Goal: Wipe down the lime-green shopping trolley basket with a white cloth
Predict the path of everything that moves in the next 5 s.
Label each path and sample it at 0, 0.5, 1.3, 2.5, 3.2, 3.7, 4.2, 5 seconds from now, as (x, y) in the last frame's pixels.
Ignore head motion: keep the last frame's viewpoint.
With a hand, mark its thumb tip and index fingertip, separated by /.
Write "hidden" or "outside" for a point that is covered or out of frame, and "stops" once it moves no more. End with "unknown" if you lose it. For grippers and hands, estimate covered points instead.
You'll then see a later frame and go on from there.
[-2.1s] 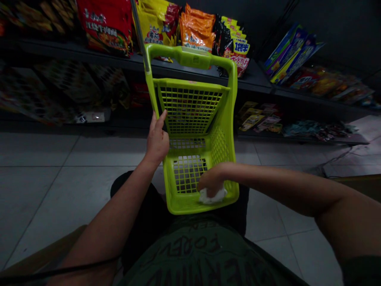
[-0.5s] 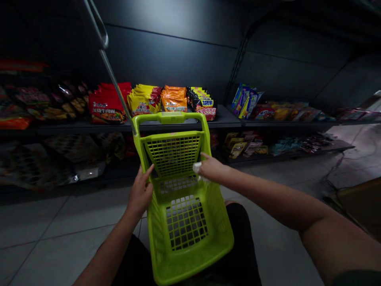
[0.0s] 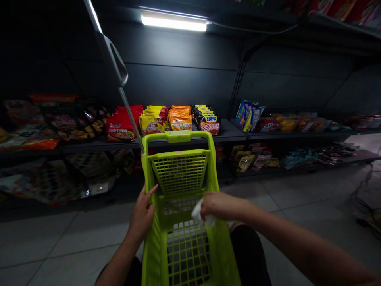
lime-green shopping trolley: (183, 211) (185, 210) (184, 205) (189, 213) (182, 214) (179, 216) (177, 217) (183, 217)
white cloth: (201, 213) (155, 159) (170, 142) (205, 157) (212, 150) (206, 148) (201, 146) (198, 139)
lime-green hinged mesh trolley flap: (180, 172) (180, 172) (180, 172) (183, 177) (179, 172) (156, 149) (166, 129) (166, 129)
left hand: (152, 203)/(156, 186) (152, 209)/(157, 190) (152, 209)/(159, 191) (186, 197)/(183, 192) (158, 138)/(159, 165) (106, 119)/(128, 134) (143, 167)/(125, 150) (144, 177)/(150, 160)
right hand: (208, 211)/(205, 217) (157, 163)/(153, 159) (172, 140)/(169, 138) (213, 159)/(210, 151) (220, 155)/(214, 146) unknown

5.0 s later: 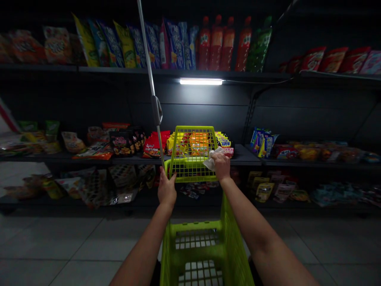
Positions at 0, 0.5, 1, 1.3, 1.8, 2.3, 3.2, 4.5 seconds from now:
lime-green shopping trolley: (198, 229) (196, 224) (198, 221) (196, 219) (196, 215) (197, 213) (196, 209) (197, 212)
white cloth: (214, 160) (186, 170) (182, 172) (209, 175) (179, 166) (184, 145) (208, 132) (212, 152)
left hand: (170, 186)/(176, 173) (167, 184)/(170, 172) (172, 180)/(171, 168) (168, 184)/(170, 168) (170, 183)/(171, 167) (171, 183)/(175, 169) (172, 183)/(177, 168) (172, 181)/(171, 164)
right hand: (216, 160)/(212, 156) (188, 177)/(182, 175) (175, 182)/(171, 180) (214, 177)/(212, 179) (187, 166)/(182, 163) (184, 157)/(180, 151) (208, 132)/(207, 131) (211, 154)/(210, 152)

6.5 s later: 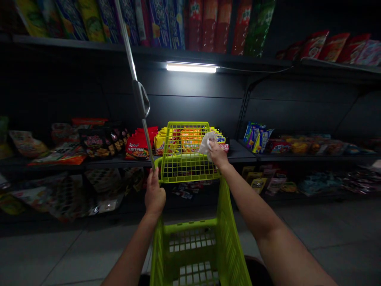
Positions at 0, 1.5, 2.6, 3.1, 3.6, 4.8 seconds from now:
lime-green shopping trolley: (193, 226) (196, 221) (199, 225) outside outside (200, 255)
white cloth: hidden (198, 157) (210, 160) (247, 231) (222, 208) (198, 173)
lime-green hinged mesh trolley flap: (189, 151) (189, 151) (189, 151) (204, 205) (199, 223) (199, 213)
left hand: (159, 188)/(157, 167) (164, 186)/(161, 164) (168, 184)/(161, 165) (173, 237)/(184, 229) (186, 270)/(196, 267) (189, 261)/(201, 240)

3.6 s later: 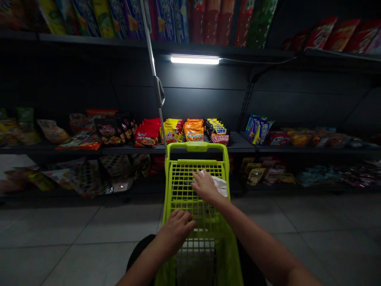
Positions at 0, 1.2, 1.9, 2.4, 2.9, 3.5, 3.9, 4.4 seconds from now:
lime-green shopping trolley: (198, 218) (194, 196) (188, 201) (178, 202) (178, 200) (172, 194) (174, 197) (171, 205)
white cloth: (217, 186) (198, 159) (196, 175) (192, 209) (171, 181) (170, 169) (185, 170) (201, 171)
lime-green hinged mesh trolley flap: (197, 195) (197, 188) (194, 190) (191, 188) (190, 188) (186, 188) stops
left hand: (186, 227)/(194, 225) (189, 222)/(199, 208) (186, 220)/(194, 215) (191, 223)/(191, 220) (190, 222)/(192, 219) (188, 222)/(189, 224) stops
right hand: (194, 182)/(193, 172) (199, 159)/(194, 157) (192, 167)/(194, 158) (191, 212)/(179, 205) (174, 178)/(170, 176) (173, 173)/(171, 172) (187, 172)/(184, 168) (205, 176)/(200, 174)

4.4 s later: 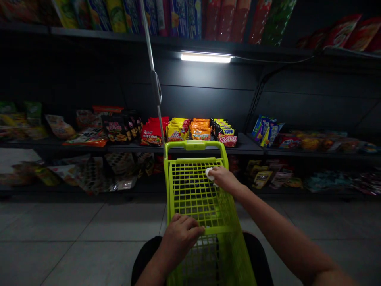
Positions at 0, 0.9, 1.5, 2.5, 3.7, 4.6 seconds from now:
white cloth: (210, 173) (216, 179) (198, 189) (170, 196) (186, 215) (218, 205)
left hand: (201, 228)/(203, 230) (199, 230)/(204, 228) (198, 231)/(202, 229) (192, 228)/(169, 200) (190, 225)/(172, 200) (191, 232)/(174, 199)
right hand: (214, 178)/(209, 176) (221, 183)/(217, 176) (201, 197)/(196, 195) (175, 205)/(171, 200) (188, 226)/(182, 219) (227, 204)/(222, 204)

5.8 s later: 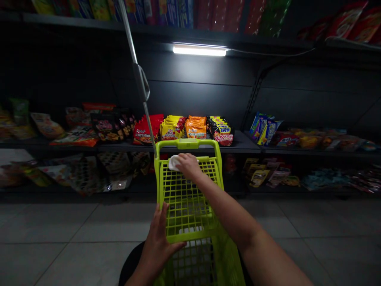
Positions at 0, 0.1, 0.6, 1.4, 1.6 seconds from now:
lime-green shopping trolley: (192, 218) (191, 218) (199, 220) (201, 220) (197, 221)
white cloth: (174, 163) (178, 164) (213, 159) (173, 157) (166, 183)
lime-green hinged mesh trolley flap: (189, 197) (191, 198) (198, 200) (201, 204) (196, 202)
left hand: (179, 237)/(163, 206) (178, 236)/(164, 205) (180, 240)/(171, 206) (183, 249)/(169, 210) (182, 246)/(165, 210)
right hand: (181, 165)/(180, 161) (172, 170)/(169, 164) (214, 158)/(215, 160) (171, 166)/(172, 163) (170, 195)/(167, 190)

